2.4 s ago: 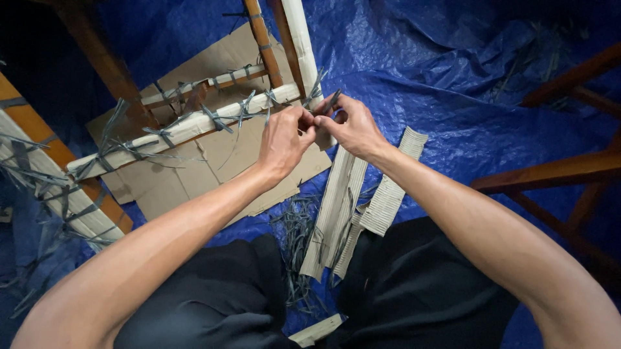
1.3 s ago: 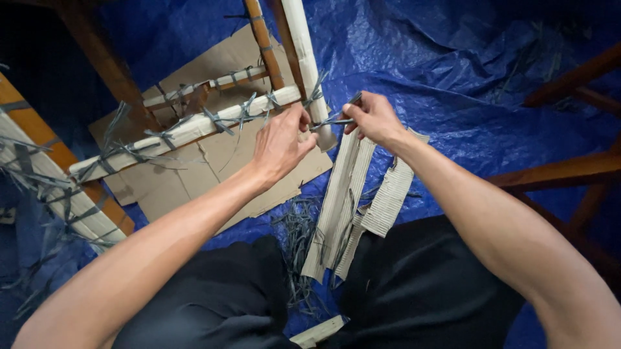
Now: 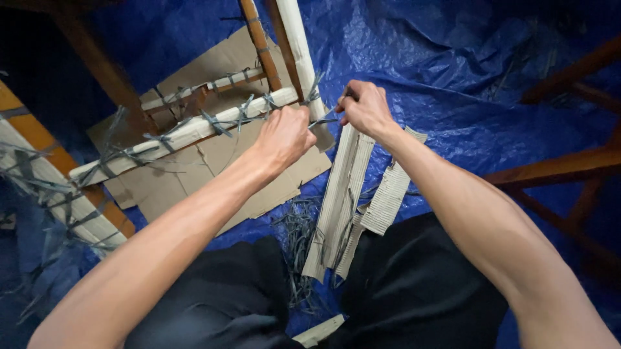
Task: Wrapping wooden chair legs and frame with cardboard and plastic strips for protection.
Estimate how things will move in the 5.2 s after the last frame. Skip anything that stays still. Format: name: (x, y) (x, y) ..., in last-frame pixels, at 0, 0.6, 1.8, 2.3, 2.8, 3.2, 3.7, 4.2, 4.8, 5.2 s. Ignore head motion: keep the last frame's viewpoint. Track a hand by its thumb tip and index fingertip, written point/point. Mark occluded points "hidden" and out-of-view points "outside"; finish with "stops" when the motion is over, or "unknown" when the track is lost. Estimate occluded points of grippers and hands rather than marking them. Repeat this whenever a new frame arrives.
grey plastic tying strip: (324, 120) (305, 130) (293, 145) stops
grey plastic tying strip: hidden hidden (349, 206) (387, 106) (296, 74) (301, 82) (317, 90) (283, 65) (287, 78) (289, 91)
left hand: (302, 131)/(299, 127) (295, 183)/(294, 165) (251, 241)/(250, 199) (214, 84)/(219, 73) (279, 97)/(288, 79) (246, 94)/(256, 94) (255, 99)/(255, 104) (275, 96)/(270, 97) (271, 51)/(277, 65) (281, 85)/(290, 91)
right hand: (344, 96)/(342, 102) (356, 90)/(362, 88) (346, 190)/(355, 188) (401, 49)/(398, 53) (303, 77)/(299, 76) (332, 69)/(334, 73) (328, 90)/(317, 84) (295, 79)/(294, 78) (290, 98)/(289, 100) (300, 95)/(287, 93)

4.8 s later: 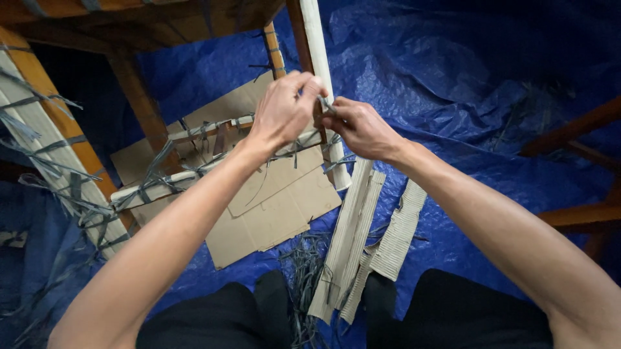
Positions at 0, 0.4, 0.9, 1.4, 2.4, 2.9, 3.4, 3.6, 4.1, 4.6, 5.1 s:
left hand: (318, 81)/(318, 93) (317, 111)/(322, 116) (329, 109)/(324, 130) (322, 108)/(323, 112) (306, 103)/(299, 109) (308, 107)/(300, 112) (327, 113)/(318, 116) (333, 96)/(321, 98) (325, 114)/(330, 98) (329, 109)/(320, 94) (325, 106)/(329, 102)
right hand: (325, 121)/(323, 124) (335, 120)/(323, 117) (335, 123)/(341, 118) (345, 118)/(347, 111) (353, 123)/(364, 133) (338, 107)/(341, 107) (330, 107)/(330, 105) (331, 113)/(328, 108) (332, 107)/(333, 113) (334, 108)/(333, 99) (336, 107)/(340, 104)

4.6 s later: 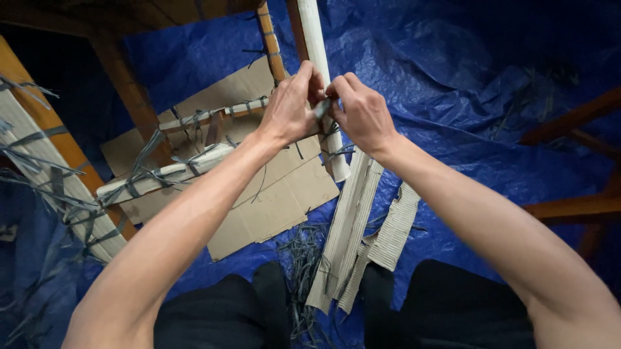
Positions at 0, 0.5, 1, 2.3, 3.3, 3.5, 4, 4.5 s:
grey plastic tying strip: hidden hidden hidden (374, 219) (373, 216) (384, 202) (379, 121) (362, 133)
left hand: (325, 101)/(316, 85) (322, 98)/(325, 93) (310, 98)/(306, 93) (296, 97)/(289, 90) (274, 93)/(273, 86) (274, 91)/(273, 84) (307, 83)/(306, 82) (359, 127)/(354, 135)
right hand: (331, 100)/(330, 91) (333, 98)/(337, 95) (342, 107)/(345, 104) (385, 131)/(399, 133) (382, 218)/(379, 213) (389, 196)/(389, 193) (407, 109)/(412, 111) (383, 108)/(388, 113)

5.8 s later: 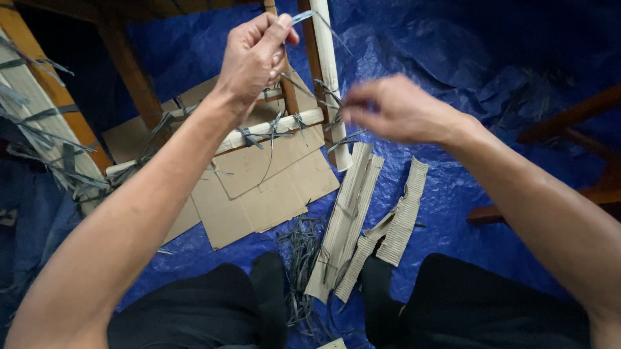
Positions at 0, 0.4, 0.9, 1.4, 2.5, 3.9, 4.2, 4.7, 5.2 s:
grey plastic tying strip: (312, 15) (323, 75) (329, 59) (398, 17) (373, 64) (357, 65) (325, 58) (337, 55) (334, 46)
left hand: (286, 21)/(292, 48) (312, 15)/(323, 43) (280, 6)/(295, 25) (222, 16)/(238, 33) (262, 80)/(261, 83) (285, 83)/(283, 80) (296, 80)/(306, 46) (306, 65)/(311, 68) (320, 53)/(313, 50)
right hand: (345, 123)/(346, 119) (329, 69)/(321, 74) (354, 62)/(351, 74) (441, 30)/(434, 41) (395, 63)/(399, 65) (373, 64)/(370, 64) (355, 62)/(350, 61) (360, 56)/(364, 58) (349, 53)/(353, 51)

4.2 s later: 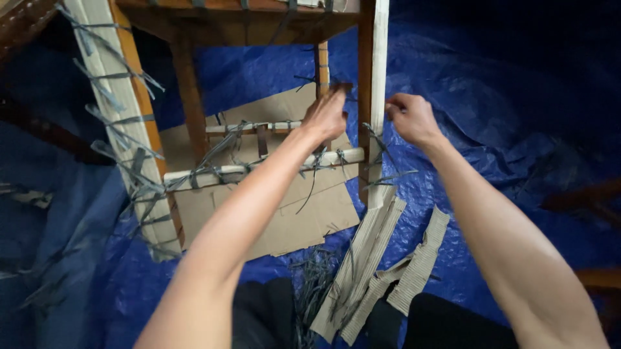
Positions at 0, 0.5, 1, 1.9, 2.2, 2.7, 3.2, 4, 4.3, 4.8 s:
grey plastic tying strip: (367, 102) (378, 103) (377, 101) (368, 97) (362, 93) (384, 91) (368, 102) (375, 107) (376, 106) (378, 86)
left hand: (333, 115)/(346, 86) (345, 103)/(348, 106) (364, 98)/(358, 94) (360, 94)/(359, 96) (350, 113)/(347, 114) (379, 81)/(378, 88) (362, 100)/(355, 104) (336, 80)/(344, 89) (342, 87)/(342, 96) (381, 77)/(375, 85)
right hand: (391, 107)/(385, 104) (397, 103)/(401, 105) (391, 102)/(394, 99) (374, 100)/(375, 97) (370, 97)/(371, 93) (375, 102)/(372, 101) (374, 106)/(376, 102) (394, 110)/(396, 114) (393, 93)/(391, 99) (375, 90)/(376, 94)

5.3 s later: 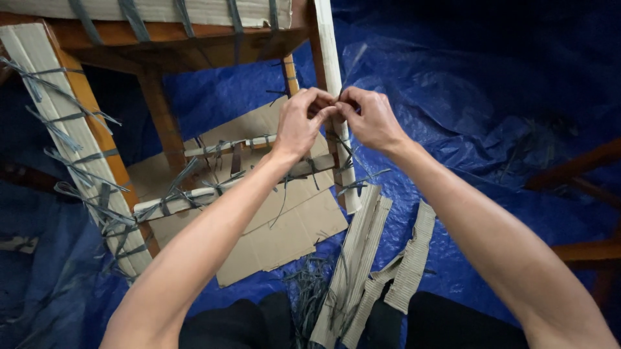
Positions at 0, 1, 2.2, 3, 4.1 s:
left hand: (336, 108)/(331, 99) (332, 107)/(326, 105) (335, 112)/(331, 110) stops
right hand: (339, 103)/(339, 103) (338, 105)/(339, 101) (340, 107)/(338, 114) (338, 103)/(340, 109) (349, 95)/(355, 99)

